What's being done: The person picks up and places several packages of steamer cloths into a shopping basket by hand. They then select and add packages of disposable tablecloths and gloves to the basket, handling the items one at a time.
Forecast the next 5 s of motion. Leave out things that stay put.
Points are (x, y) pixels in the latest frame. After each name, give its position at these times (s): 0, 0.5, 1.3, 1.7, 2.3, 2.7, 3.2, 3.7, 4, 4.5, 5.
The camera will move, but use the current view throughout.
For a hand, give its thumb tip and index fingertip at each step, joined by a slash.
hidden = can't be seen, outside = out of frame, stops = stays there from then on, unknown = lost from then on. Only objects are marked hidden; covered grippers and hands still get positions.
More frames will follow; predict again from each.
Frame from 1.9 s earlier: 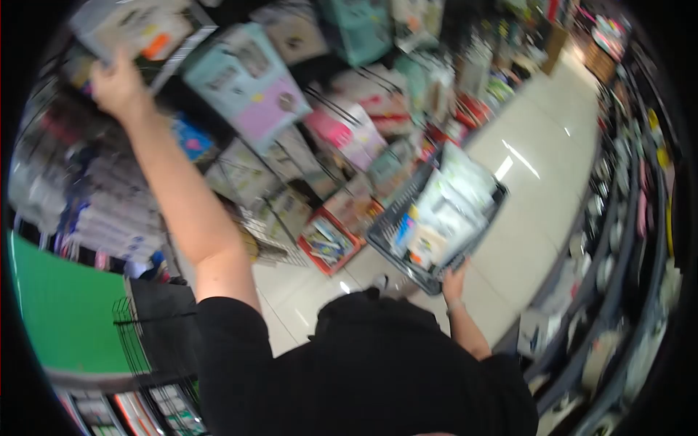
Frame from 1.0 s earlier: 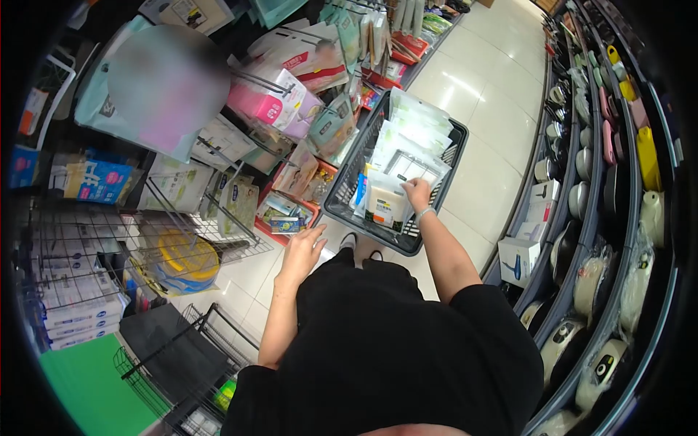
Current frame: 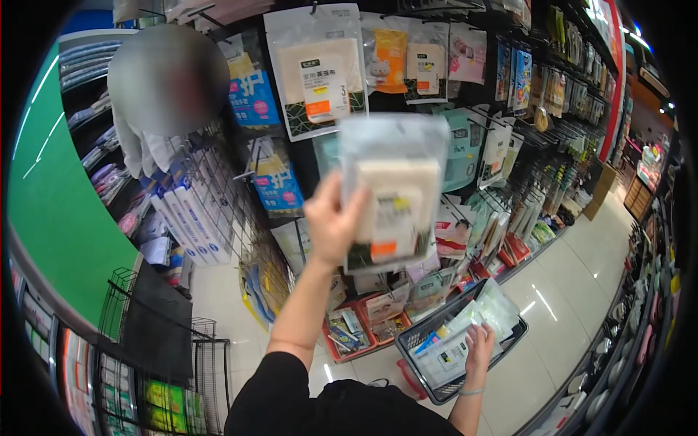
steamer cloth pack with orange label: (393, 194) (336, 73) (332, 87) (326, 109) stops
white and gray cloth pack: (449, 355) (449, 355) (449, 355) (449, 355) (457, 345) (454, 318) (378, 301) (364, 300) (363, 297) (351, 272) (348, 258)
left hand: (367, 192)/(349, 171) (296, 40)/(285, 30) (299, 45)/(287, 37) (297, 94)/(271, 82) (391, 317)/(393, 309) (435, 323)/(432, 289) (371, 307)/(369, 300) (357, 279)/(354, 279) (357, 274)/(354, 275) (346, 245)/(342, 246) (340, 239)/(339, 239)
right hand: (480, 329)/(482, 323) (459, 360)/(466, 356) (448, 358)/(453, 355) (456, 363)/(464, 363) (489, 342)/(492, 342) (490, 327)/(491, 324) (421, 311)/(426, 294) (419, 356)/(424, 344) (416, 358)/(420, 346) (421, 365)/(426, 356) (430, 376)/(434, 368)

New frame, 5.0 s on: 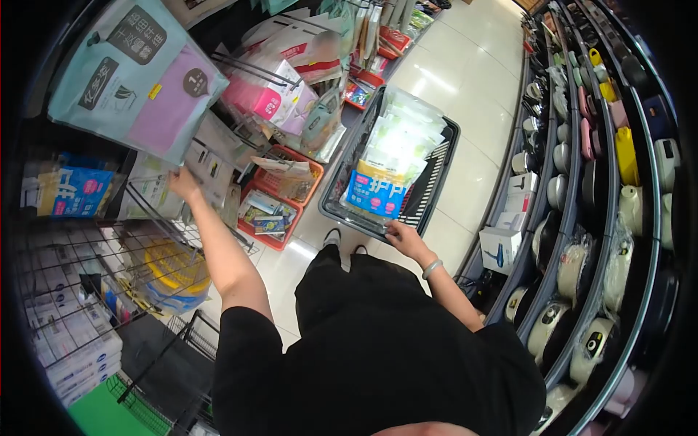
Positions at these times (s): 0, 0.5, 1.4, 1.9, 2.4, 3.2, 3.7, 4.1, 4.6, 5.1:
white and gray cloth pack: (207, 163) (213, 146) stops
blue and yellow glove pack: (378, 187) (378, 186) (360, 206) (226, 266) (89, 293) (79, 254) (71, 197) stops
blue and yellow glove pack: hidden hidden (380, 203) (380, 203) (380, 203) (380, 203) (380, 203) (385, 190) (383, 177) (330, 218)
left hand: (181, 158)/(180, 157) (202, 179)/(190, 188) (344, 213)/(309, 182) (184, 268)/(188, 267) (48, 332)/(58, 320) (36, 278)/(47, 279) (52, 235)/(51, 246) (154, 268)/(130, 276) (317, 216)/(298, 198) (308, 201)/(305, 192)
right hand: (388, 236)/(387, 225) (401, 181)/(410, 174) (394, 187)/(395, 191) (314, 219)/(310, 199) (317, 229)/(313, 214) (348, 215)/(347, 202) (397, 183)/(406, 177) (402, 166)/(416, 163) (405, 171)/(404, 174) (364, 204)/(362, 196)

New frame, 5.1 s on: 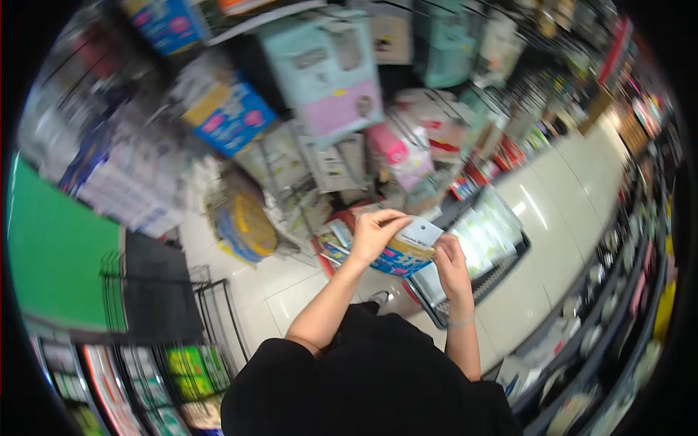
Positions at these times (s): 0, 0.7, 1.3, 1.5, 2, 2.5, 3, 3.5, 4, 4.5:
blue and yellow glove pack: (406, 249) (220, 162) (209, 160) (206, 159) (221, 122) (224, 134) stops
white and green disposable tablecloth pack: (458, 265) (458, 265) (458, 265) (458, 265) (458, 265) (450, 262) (452, 261) (445, 261) (463, 264) (371, 270)
left hand: (403, 220)/(403, 215) (155, 135)/(158, 137) (154, 129)/(156, 133) (156, 125)/(156, 130) (181, 114)/(164, 125) (309, 210)/(292, 198) (377, 246)/(378, 236) (383, 269)/(384, 261) (410, 265)/(403, 233) (332, 268)/(334, 264)
right hand: (436, 247)/(436, 242) (414, 256)/(412, 252) (418, 260)/(417, 256) (423, 262)/(422, 258) (440, 265)/(441, 262) (482, 258)/(497, 270) (476, 262)/(484, 265) (480, 258)/(480, 258) (495, 260)/(493, 262) (420, 258)/(417, 257)

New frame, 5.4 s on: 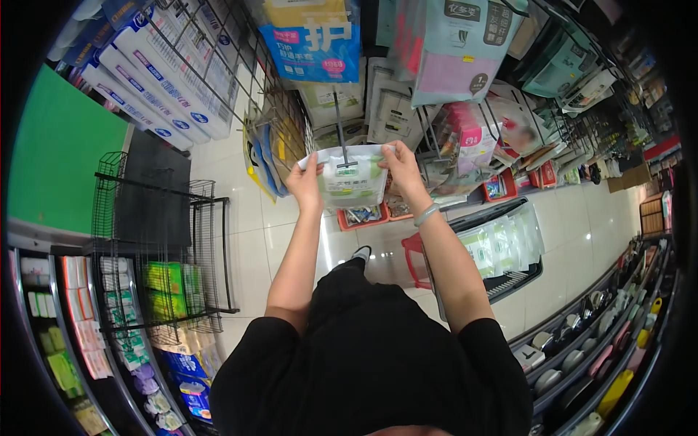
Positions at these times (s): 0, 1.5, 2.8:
white and green disposable tablecloth pack: (351, 177) (354, 98) (370, 110)
left hand: (314, 155)/(315, 156) (355, 106)/(320, 104) (385, 254)/(388, 249)
right hand: (384, 147)/(381, 150) (482, 264)/(490, 267) (498, 271)/(506, 273)

